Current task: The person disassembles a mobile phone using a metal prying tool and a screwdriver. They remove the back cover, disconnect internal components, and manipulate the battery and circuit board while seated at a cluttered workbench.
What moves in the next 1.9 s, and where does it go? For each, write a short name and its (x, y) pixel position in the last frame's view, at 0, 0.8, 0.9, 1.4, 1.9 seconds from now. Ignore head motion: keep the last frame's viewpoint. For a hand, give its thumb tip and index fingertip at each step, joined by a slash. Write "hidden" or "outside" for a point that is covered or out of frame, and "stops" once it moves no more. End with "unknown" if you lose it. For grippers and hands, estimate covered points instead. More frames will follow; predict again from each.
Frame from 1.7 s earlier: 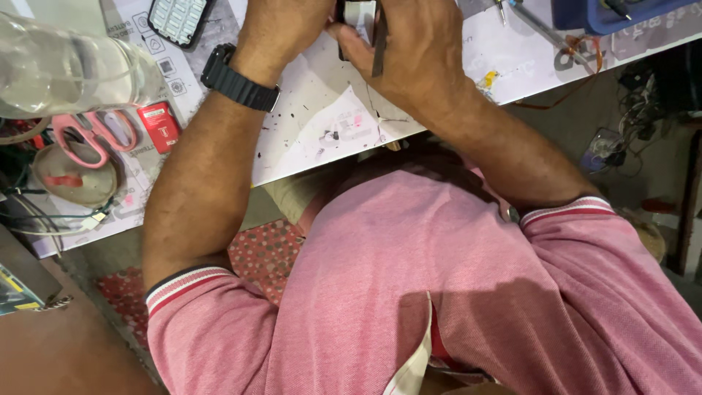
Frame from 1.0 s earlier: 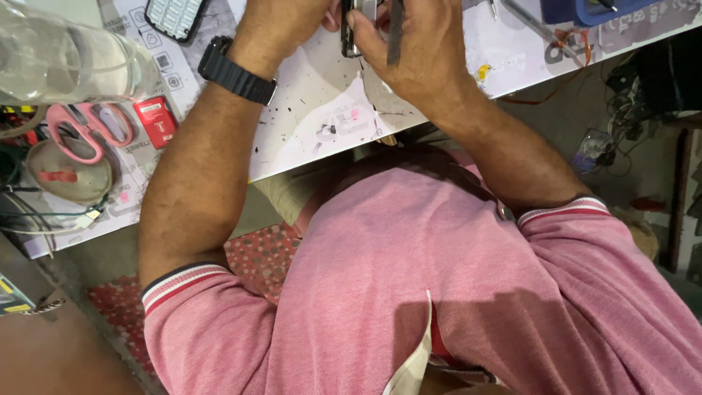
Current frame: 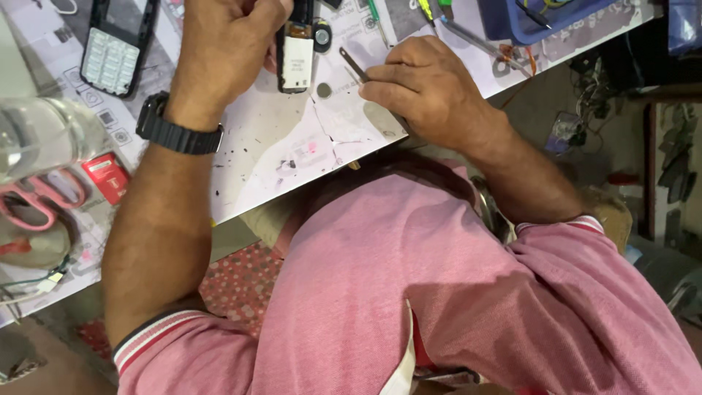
opened black phone body: (296, 42) (291, 37) (293, 33) (284, 32) (285, 6)
flat metal prying tool: (371, 86) (382, 81) (382, 81) (368, 83) (304, 66)
left hand: outside/(280, 26) outside/(279, 9) outside/(272, 11) (261, 5)/outside (270, 2)/outside
right hand: (377, 96)/(365, 88) (484, 64)/(477, 31) (477, 62)/(477, 34) (382, 82)/(380, 60) (327, 74)/(318, 59)

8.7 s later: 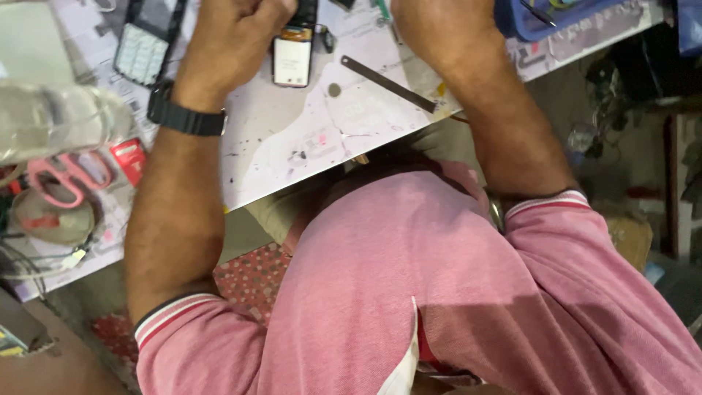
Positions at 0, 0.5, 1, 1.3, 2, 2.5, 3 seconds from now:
left hand: outside/(271, 24) (297, 3)/(282, 21) (297, 6)/(292, 3) (295, 5)/(285, 6) (294, 3)/(287, 3) outside (284, 1)/(273, 10)

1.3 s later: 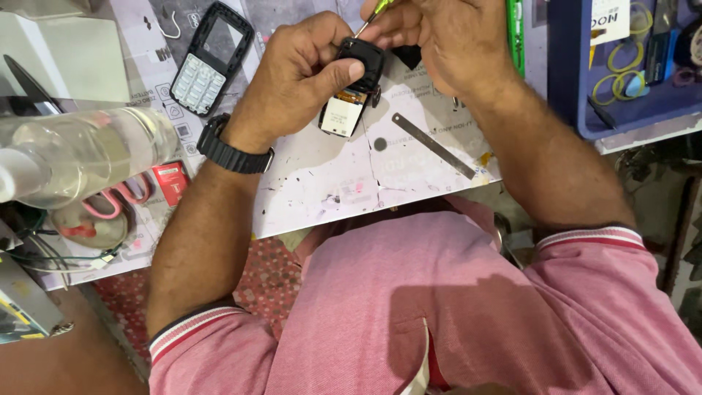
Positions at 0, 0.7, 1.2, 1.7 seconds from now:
yellow-green screwdriver: (380, 9) (366, 21) hidden hidden
left hand: (360, 69)/(348, 65) (358, 64)/(351, 62) (353, 58)/(356, 45) (345, 55)/(333, 63)
right hand: outside outside/(389, 11) (401, 19)/(393, 40) (383, 32)/(371, 37)

